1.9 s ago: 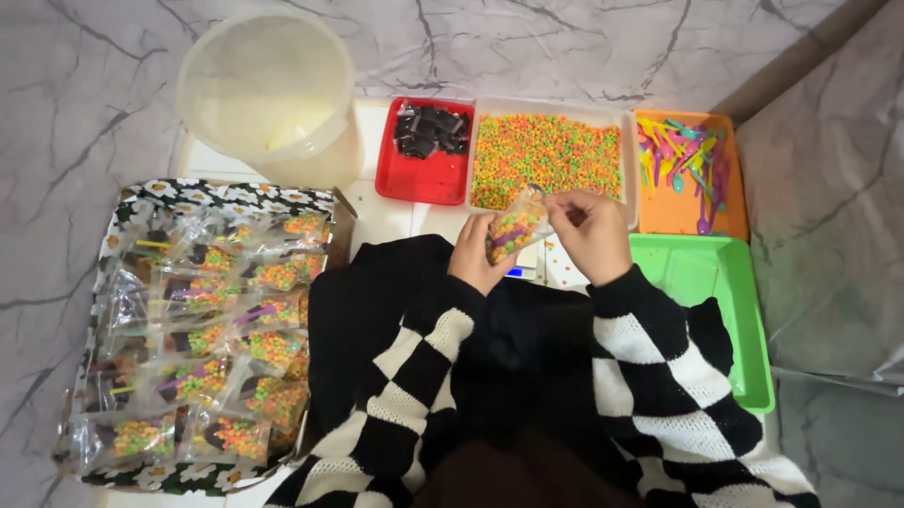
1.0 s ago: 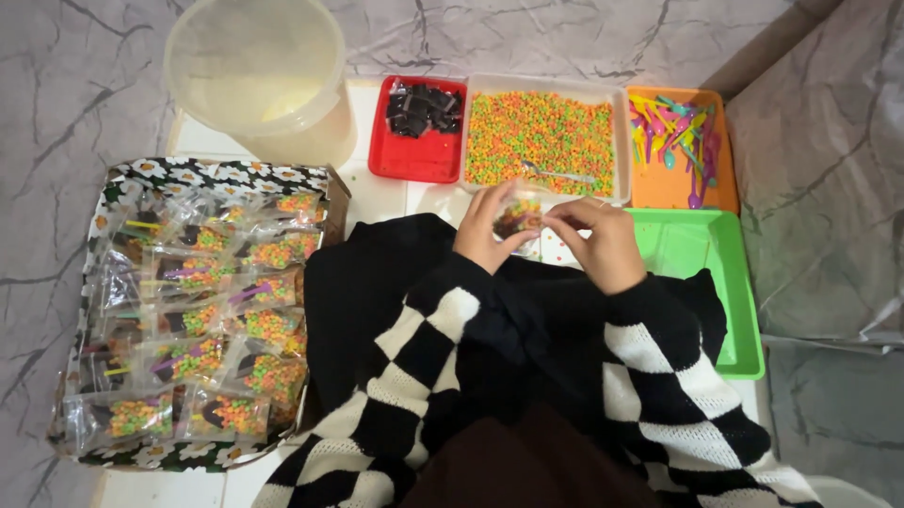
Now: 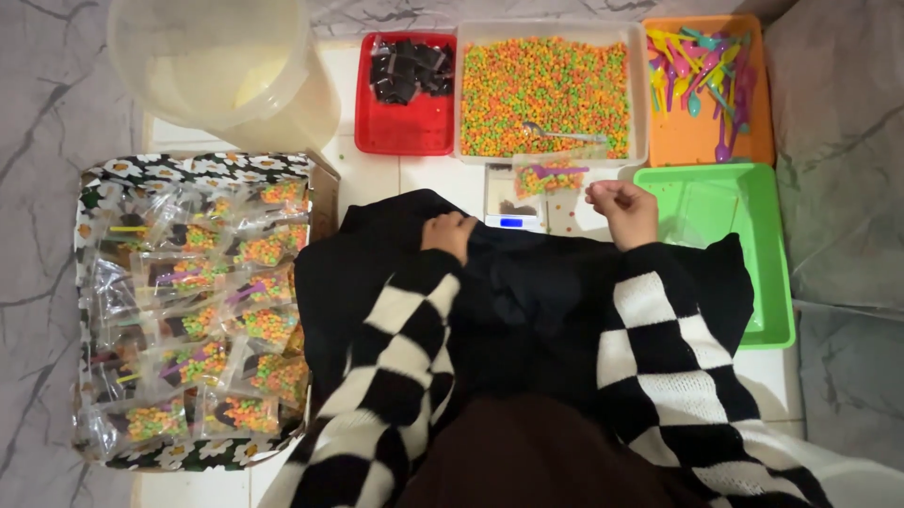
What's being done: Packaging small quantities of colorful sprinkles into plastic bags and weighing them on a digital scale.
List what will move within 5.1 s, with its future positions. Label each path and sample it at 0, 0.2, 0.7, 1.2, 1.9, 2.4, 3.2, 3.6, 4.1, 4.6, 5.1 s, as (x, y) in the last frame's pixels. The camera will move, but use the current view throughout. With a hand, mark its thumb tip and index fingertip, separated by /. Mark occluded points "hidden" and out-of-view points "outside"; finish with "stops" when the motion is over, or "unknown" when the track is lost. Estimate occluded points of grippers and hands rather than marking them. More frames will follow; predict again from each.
clear plastic sprinkle bag: (554, 174) (564, 178) (567, 173) (564, 177) (560, 181) (556, 187) (554, 188) (535, 197) (518, 190) stops
left hand: (466, 241)/(476, 220) (473, 243)/(487, 224) (475, 239)/(490, 223) (473, 242)/(490, 223) (464, 247)/(470, 237) (464, 256)/(468, 253) (463, 257)/(467, 254) (462, 257)/(468, 252) (463, 255)/(469, 252) (461, 256)/(467, 251) (473, 254)/(473, 246)
right hand: (594, 189)/(595, 186) (605, 191)/(605, 188) (608, 190)/(608, 186) (604, 193)/(604, 189) (599, 195)/(601, 192) (596, 197)/(597, 194) (593, 196)/(593, 195) (571, 205)/(571, 202) (556, 203)/(569, 193) (607, 189)/(613, 182) (546, 196)/(556, 195)

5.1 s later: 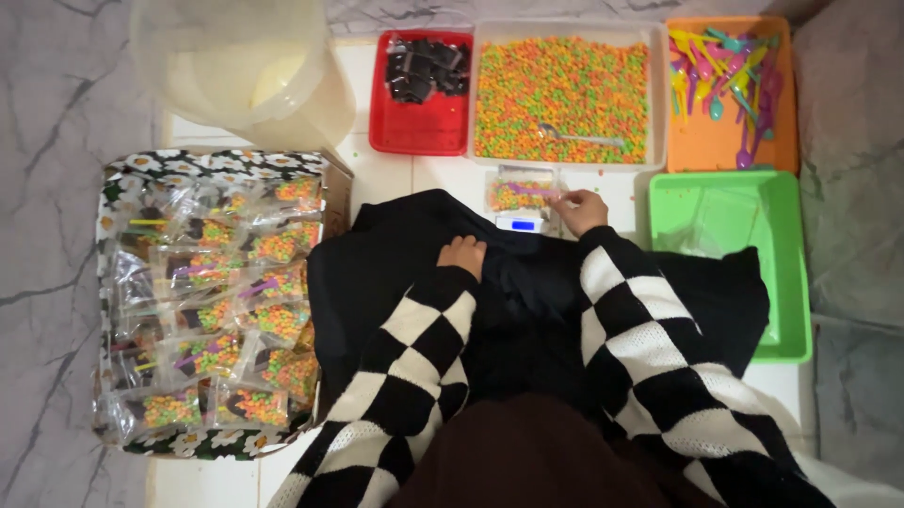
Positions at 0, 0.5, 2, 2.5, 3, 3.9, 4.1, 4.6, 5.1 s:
clear plastic sprinkle bag: (524, 193) (467, 169) (479, 243) (522, 367) (483, 403) (473, 430) (462, 440) (326, 386) (193, 378)
small dark chocolate sachet: hidden hidden (511, 245) (529, 356) (483, 388) (488, 398) (483, 403) (320, 361) hidden
left hand: (480, 257)/(480, 248) (488, 194)/(471, 139) (507, 245)/(512, 202) (565, 382)/(533, 338) (485, 373)/(480, 367) (488, 393)/(484, 385) (468, 393)/(468, 393) (313, 384)/(309, 369) (142, 387)/(142, 378)
right hand: (556, 200)/(566, 199) (478, 171)/(476, 158) (482, 281)/(507, 261) (524, 387)/(521, 374) (489, 393)/(493, 371) (507, 383)/(504, 376) (499, 380)/(505, 376) (381, 374)/(362, 347) (512, 306)/(505, 288)

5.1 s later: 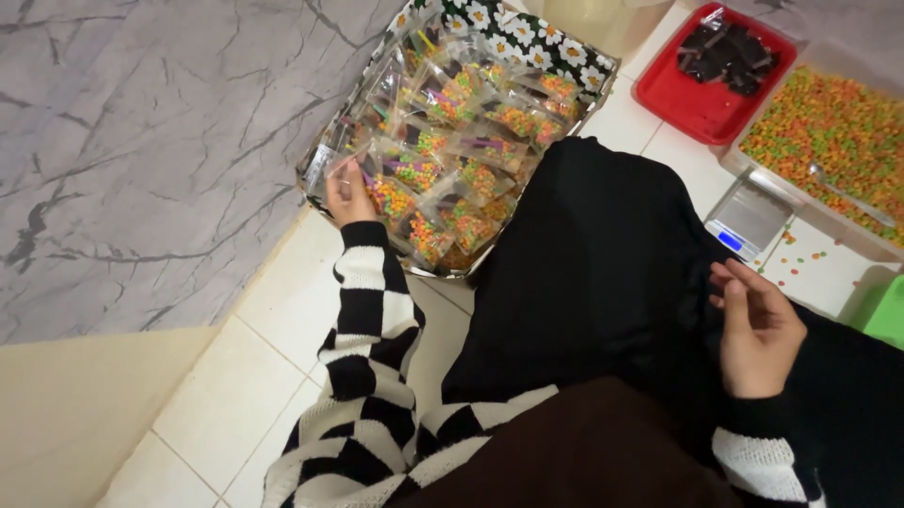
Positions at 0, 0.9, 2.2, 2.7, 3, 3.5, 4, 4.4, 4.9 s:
left hand: (352, 168)/(352, 162) (344, 165)/(333, 164) outside outside outside outside outside outside outside
right hand: (732, 284)/(731, 265) (747, 289)/(744, 272) outside outside outside outside outside outside outside

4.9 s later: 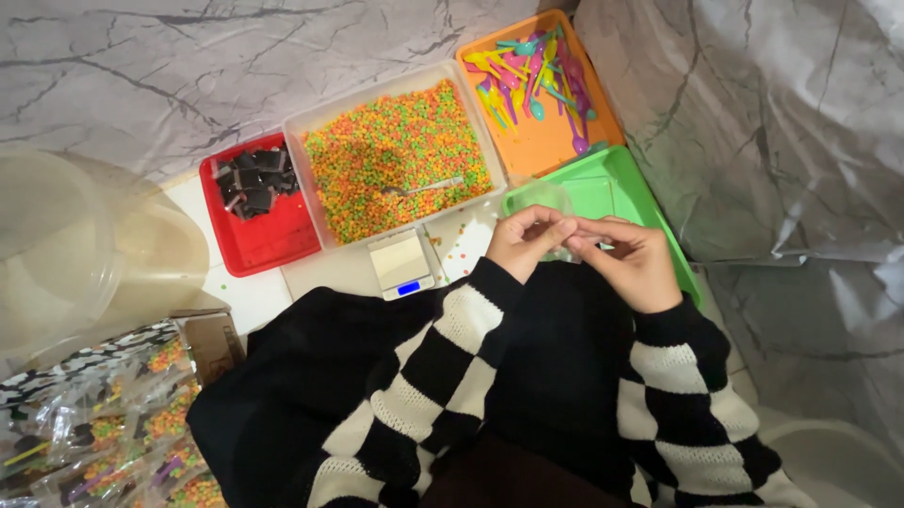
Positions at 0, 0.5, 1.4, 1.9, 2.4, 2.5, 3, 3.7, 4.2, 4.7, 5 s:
clear plastic sprinkle bag: (544, 214) (556, 218) (516, 201) (515, 199) (504, 215) (495, 227) (413, 226) (331, 192) (324, 189) (327, 190) (334, 181)
small purple plastic spoon: (576, 134) (576, 134) (566, 119) (579, 119) (496, 220) (486, 229) (407, 238) (334, 204) (329, 198) (331, 197) (337, 189)
metal spoon: (424, 188) (424, 188) (424, 188) (424, 188) (424, 188) (424, 188) (424, 185) (425, 180) (379, 157) (390, 138) (359, 121)
left hand: (572, 224)/(567, 225) (560, 237)/(551, 219) (541, 223)/(509, 158) (540, 219)/(503, 155) (525, 235)/(496, 171) (519, 243)/(492, 175) (450, 239)/(400, 181) (359, 199)/(311, 173) (354, 188)/(294, 168) (359, 193)/(302, 170) (355, 185)/(307, 161)
right hand: (571, 245)/(573, 218) (591, 224)/(590, 219) (577, 133)/(581, 132) (577, 106)/(578, 119) (512, 206)/(509, 210) (503, 224)/(500, 225) (431, 216)/(419, 212) (445, 184)/(453, 177) (395, 143)/(396, 150) (427, 111)/(424, 119) (386, 77)/(386, 99)

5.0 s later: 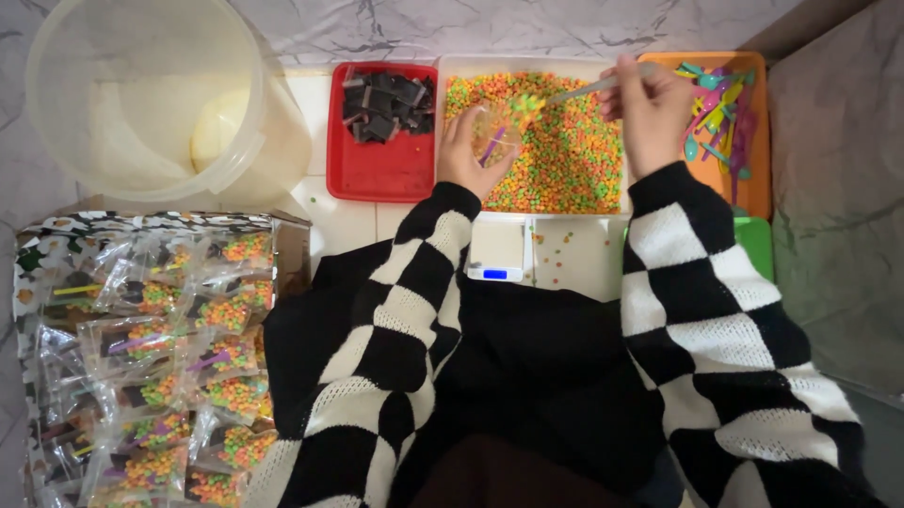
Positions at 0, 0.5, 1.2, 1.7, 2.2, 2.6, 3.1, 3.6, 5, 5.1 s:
metal spoon: (576, 92) (572, 107) (590, 90) (582, 84) (551, 157) (579, 93) (555, 131) (576, 129) (569, 109) (548, 116)
left hand: (511, 151)/(481, 107) (505, 143)/(481, 112) (513, 154)/(480, 104) (511, 144)/(480, 104) (511, 152)/(470, 110) (510, 151)/(475, 109) (494, 140)/(479, 119) (507, 158)/(467, 113) stops
right hand: (626, 58)/(607, 80) (593, 102)/(582, 116) (647, 68)/(630, 84) (634, 68)/(617, 84) (586, 144)/(575, 151) (648, 61)/(623, 77) (579, 110)/(574, 134) (640, 109)/(621, 124) (637, 81)/(610, 103) (584, 95)/(570, 108)

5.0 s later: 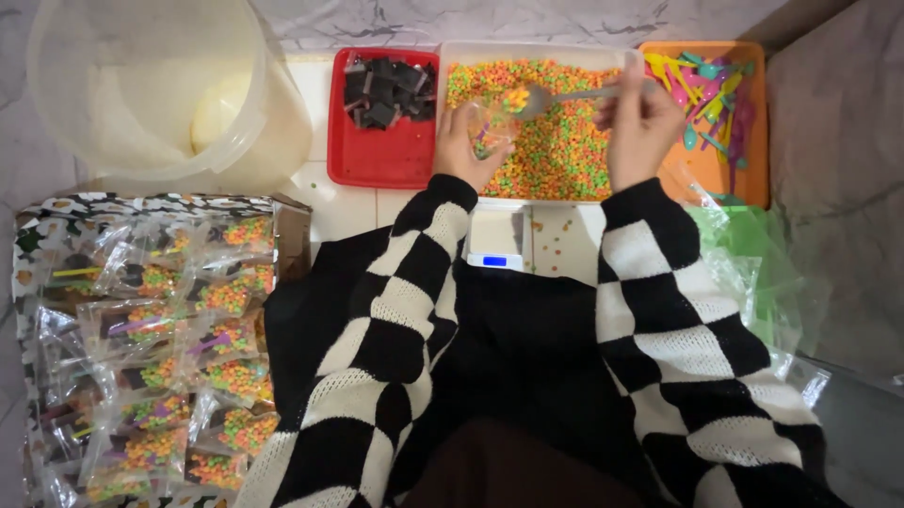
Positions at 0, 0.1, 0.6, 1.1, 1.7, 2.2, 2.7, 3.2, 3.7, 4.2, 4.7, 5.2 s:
clear plastic sprinkle bag: (492, 130) (491, 129) (485, 157) (506, 244) (512, 220) (507, 215) (507, 215) (504, 213) (420, 208) (345, 203) (348, 199) (439, 227)
small purple plastic spoon: hidden hidden (485, 171) (505, 231) hidden hidden hidden hidden hidden (357, 199) (362, 196) hidden
metal spoon: (568, 95) (546, 102) (551, 156) (540, 169) stops
small dark chocolate sachet: hidden hidden hidden hidden hidden hidden hidden hidden hidden (395, 99) (375, 99) (450, 227)
left hand: (505, 148)/(476, 104) (506, 148)/(476, 105) (512, 174)/(472, 126) (525, 266)/(496, 200) (430, 264)/(398, 235) (424, 263)/(395, 235) (425, 265)/(398, 237) (436, 272)/(410, 239) (462, 229)/(423, 172) (397, 219)/(336, 176) (398, 213)/(338, 169) (478, 246)/(443, 183)
right hand: (636, 66)/(609, 89) (582, 81)/(568, 95) (567, 155)/(598, 129) (523, 240)/(530, 236) (554, 222)/(559, 220) (561, 225)/(577, 213) (575, 233)/(583, 217) (537, 215)/(543, 216) (433, 214)/(432, 203) (395, 140)/(388, 130) (396, 118)/(386, 102) (449, 265)/(451, 233)

